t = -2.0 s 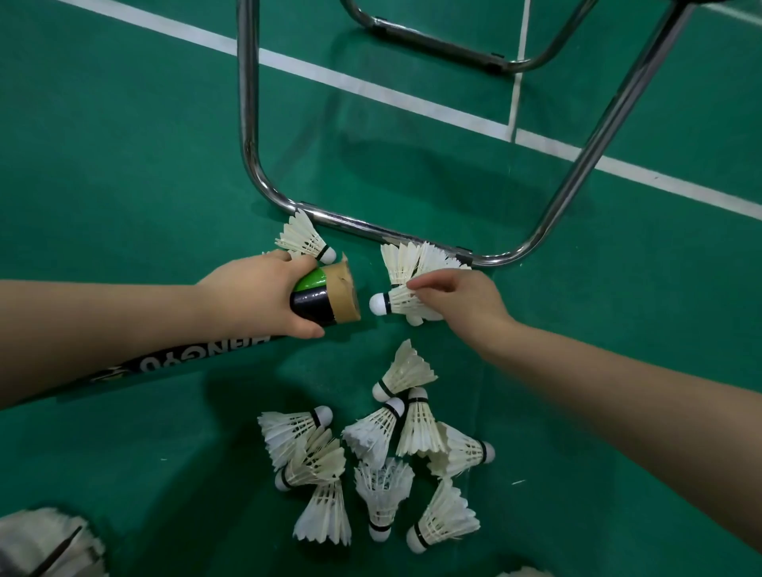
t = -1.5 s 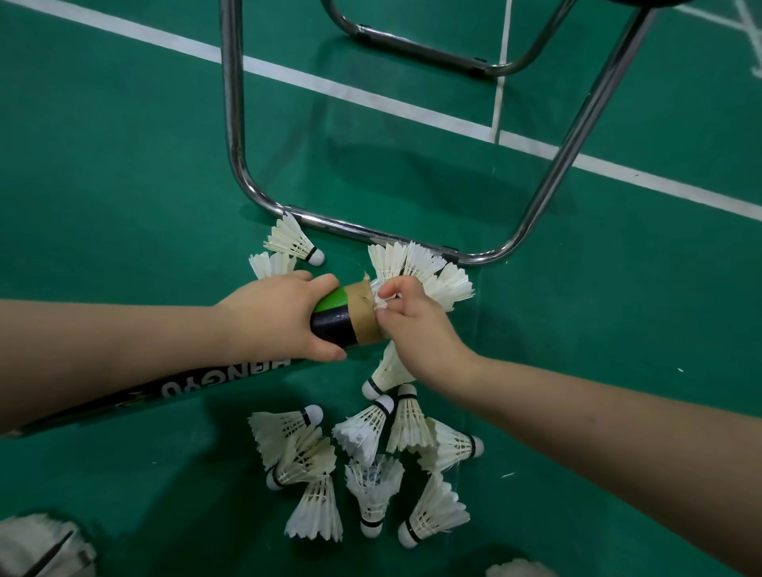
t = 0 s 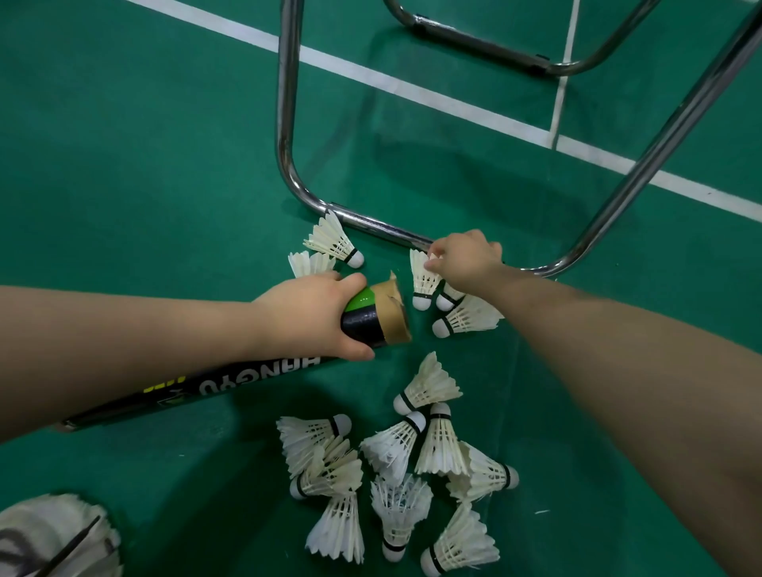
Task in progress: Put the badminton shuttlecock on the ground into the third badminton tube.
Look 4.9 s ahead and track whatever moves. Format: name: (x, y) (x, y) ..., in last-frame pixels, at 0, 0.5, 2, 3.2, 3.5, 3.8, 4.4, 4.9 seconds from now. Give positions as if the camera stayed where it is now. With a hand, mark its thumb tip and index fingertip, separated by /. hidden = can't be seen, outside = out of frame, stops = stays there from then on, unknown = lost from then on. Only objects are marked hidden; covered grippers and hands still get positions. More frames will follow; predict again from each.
black shuttlecock tube with taped rim: (238, 372) (236, 378) (264, 381) (260, 391) (259, 395) (256, 397) (248, 398) (240, 408)
white feather shuttlecock: (424, 277) (373, 265) stops
white feather shuttlecock: (466, 316) (466, 316) hidden hidden (460, 314) (449, 338) (458, 321) (457, 318)
white feather shuttlecock: (504, 301) (504, 301) (504, 301) (459, 302) (438, 274) (396, 320) (326, 395) (326, 395)
white feather shuttlecock: (426, 384) (426, 384) (426, 384) (426, 384) (426, 384) (426, 384) (426, 384) (418, 368)
left hand: (377, 353)/(358, 303) (374, 361)/(361, 306) (415, 362)/(393, 308) (395, 381)/(380, 326) (394, 389)/(381, 330) (392, 393)/(380, 334) (387, 388)/(374, 331) (392, 400)/(376, 339)
right hand: (426, 255)/(428, 257) (440, 225)/(447, 232) (446, 366)/(415, 349) (482, 296)/(486, 304) (471, 275)/(463, 283) (472, 304)/(488, 305) (477, 320)/(483, 300) (426, 353)/(431, 372)

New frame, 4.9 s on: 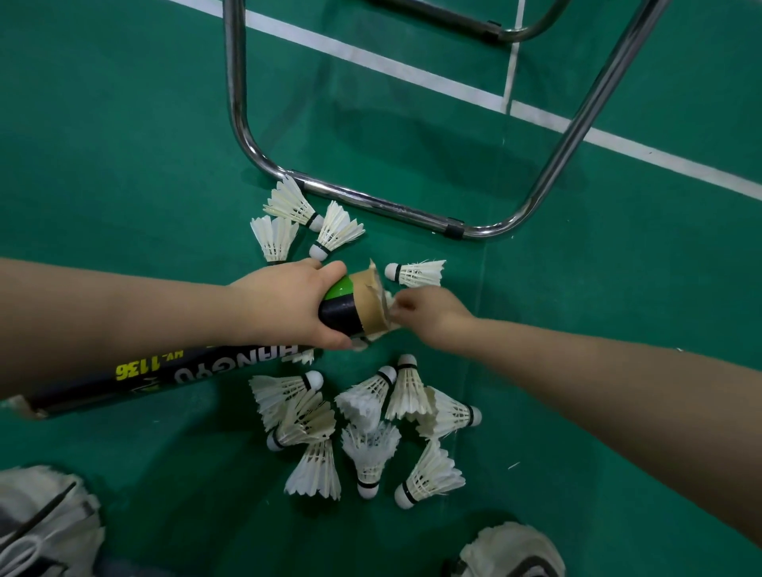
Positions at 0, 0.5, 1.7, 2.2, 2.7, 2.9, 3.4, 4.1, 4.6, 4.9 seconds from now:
black shuttlecock tube with taped rim: (208, 360) (174, 364) (194, 397) (193, 425) (132, 426) (156, 410) (144, 424) (122, 434) (118, 429) (103, 390)
white feather shuttlecock: (383, 321) (376, 237) stops
white feather shuttlecock: (366, 397) (355, 399) (414, 315) hidden hidden hidden hidden hidden hidden hidden
white feather shuttlecock: (370, 456) (370, 456) (370, 456) (370, 456) (370, 456) (371, 458) (377, 439) (361, 319) hidden hidden
left hand: (357, 346)/(340, 293) (329, 345)/(310, 292) (365, 376)/(341, 318) (382, 407)/(359, 336) (324, 382)/(302, 313) (327, 375)/(302, 310) (322, 383)/(295, 317) (311, 398)/(291, 324) (292, 411)/(276, 335) (265, 358)/(244, 292)
right hand: (390, 307)/(396, 323) (362, 400)/(336, 372) (411, 301)/(404, 323) (366, 397)/(339, 374) (404, 415)/(392, 401) (376, 474)/(368, 429) (379, 431)/(386, 432) (360, 311)/(363, 334) (241, 414)/(238, 403) (307, 280)/(302, 317)

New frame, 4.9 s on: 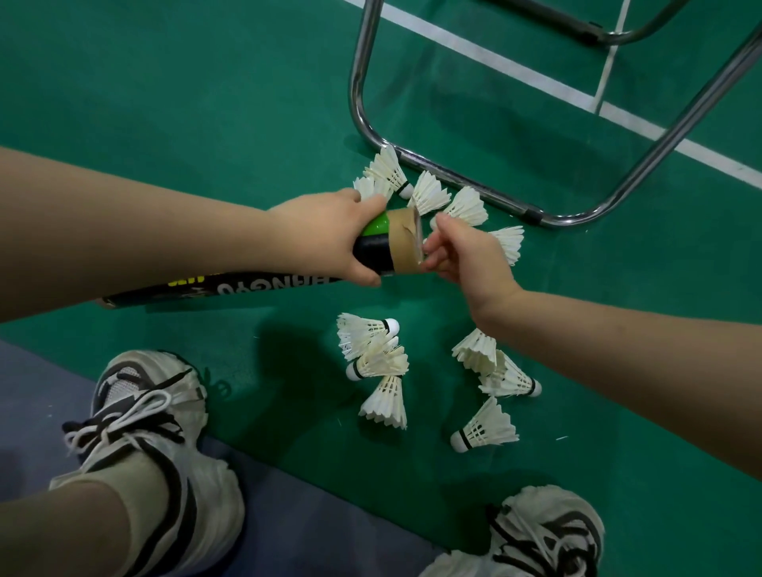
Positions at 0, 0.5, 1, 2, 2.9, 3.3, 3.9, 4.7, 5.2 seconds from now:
black shuttlecock tube with taped rim: (262, 283) (232, 292) (213, 306) (245, 305) (253, 290) (240, 284) (259, 292) (255, 290) (279, 314)
white feather shuttlecock: (362, 333) (362, 333) (365, 325) (429, 227) hidden hidden hidden hidden hidden
white feather shuttlecock: (380, 360) (380, 360) (380, 360) (380, 360) (380, 360) (380, 360) (373, 346) (412, 285) (426, 310)
left hand: (384, 282)/(374, 226) (334, 292)/(325, 238) (331, 295)/(318, 244) (373, 296)/(356, 244) (382, 285)/(362, 232) (362, 270)/(339, 218) (377, 279)/(354, 228) (380, 277)/(354, 227) (407, 315)/(395, 251)
right hand: (429, 222)/(423, 250) (373, 279)/(358, 284) (367, 313)/(361, 306) (452, 218)/(447, 223) (380, 271)/(367, 261) (386, 331)/(393, 331) (373, 344)/(390, 346) (419, 297)/(425, 305) (379, 436)/(415, 413)

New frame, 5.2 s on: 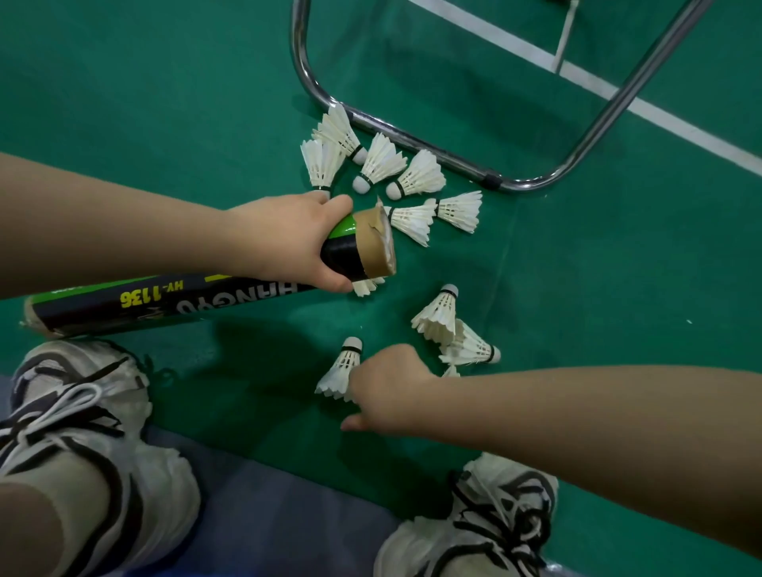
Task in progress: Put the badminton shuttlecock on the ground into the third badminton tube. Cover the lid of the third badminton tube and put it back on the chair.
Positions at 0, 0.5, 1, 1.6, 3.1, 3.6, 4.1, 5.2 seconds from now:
black shuttlecock tube with taped rim: (214, 293) (221, 282) (238, 295) (276, 279) outside outside outside hidden
left hand: (358, 287)/(344, 220) (364, 277)/(348, 216) (376, 296)/(360, 240) (428, 278)/(410, 217) outside outside unknown
right hand: (336, 414)/(374, 388) (400, 262)/(428, 287) (436, 333)/(443, 314) (466, 205)/(455, 165) outside outside unknown

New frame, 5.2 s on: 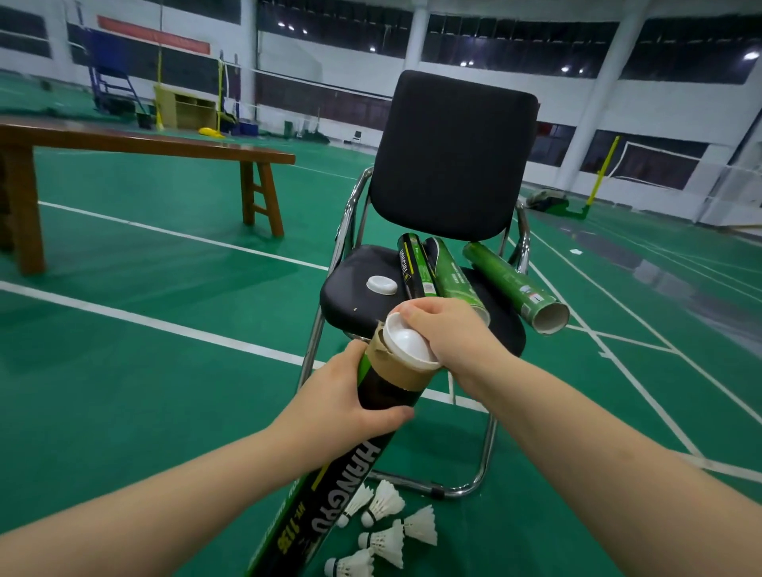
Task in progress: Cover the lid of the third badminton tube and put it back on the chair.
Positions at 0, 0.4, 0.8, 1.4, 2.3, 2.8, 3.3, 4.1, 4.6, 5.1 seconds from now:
black shuttlecock tube with taped rim: (339, 476) (336, 495) (303, 525) (292, 512) (286, 519) (279, 527) (266, 537) (268, 559) (299, 413) (427, 224)
white plastic tube lid: (410, 340) (387, 375) (340, 427) (313, 426) (299, 430) (298, 441) (283, 443) (286, 468) (329, 333) (422, 225)
left hand: (414, 408)/(389, 366) (402, 439)/(382, 392) (353, 486)/(338, 433) (313, 392)/(332, 406) (291, 403)/(309, 396) (296, 412)/(303, 406) (304, 480)/(305, 393) (296, 529)/(312, 414) (347, 405)/(373, 279) (417, 266)/(460, 154)
right hand: (403, 305)/(384, 312) (378, 342)/(365, 346) (339, 392)/(331, 396) (322, 391)/(315, 398) (308, 401)/(307, 394) (291, 415)/(284, 412) (276, 418)/(274, 413) (265, 564)/(278, 451) (285, 408)/(310, 339) (403, 238)/(403, 182)

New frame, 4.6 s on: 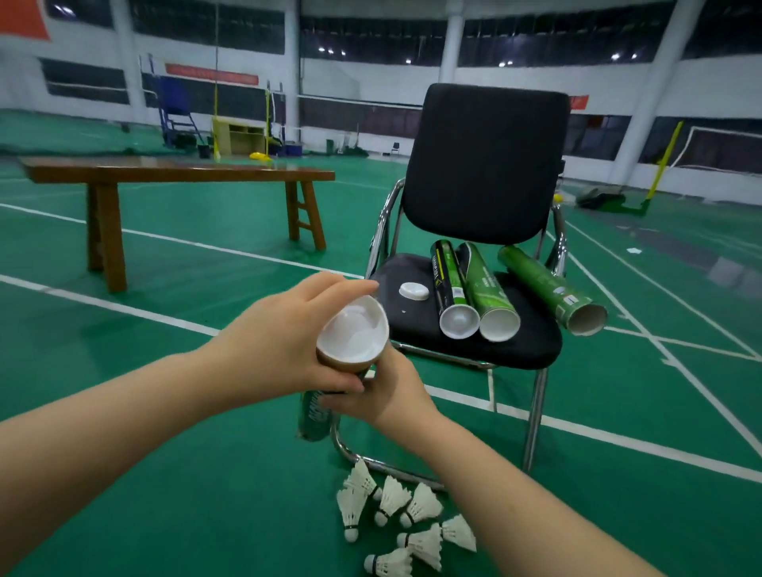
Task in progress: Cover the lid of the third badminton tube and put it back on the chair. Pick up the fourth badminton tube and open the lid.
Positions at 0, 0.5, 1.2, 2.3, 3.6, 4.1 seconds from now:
black shuttlecock tube with taped rim: (327, 399) (426, 243) (499, 248) (516, 289) (512, 274) (512, 274)
white plastic tube lid: (354, 331) (424, 242) (538, 275) (526, 345) hidden hidden
green open-ended shuttlecock tube: (551, 289) (551, 289) (551, 289) (542, 283) (581, 296) (584, 268)
left hand: (368, 393)/(388, 282) (428, 269)/(459, 169) (543, 287)/(567, 225) (500, 362)/(541, 319) (601, 342)/(644, 298) (621, 313)/(651, 252)
right hand: (319, 398)/(340, 338) (419, 245)/(418, 195) (534, 264)/(530, 234) (551, 318)/(565, 283) (575, 350)/(602, 313) (604, 270)/(596, 264)

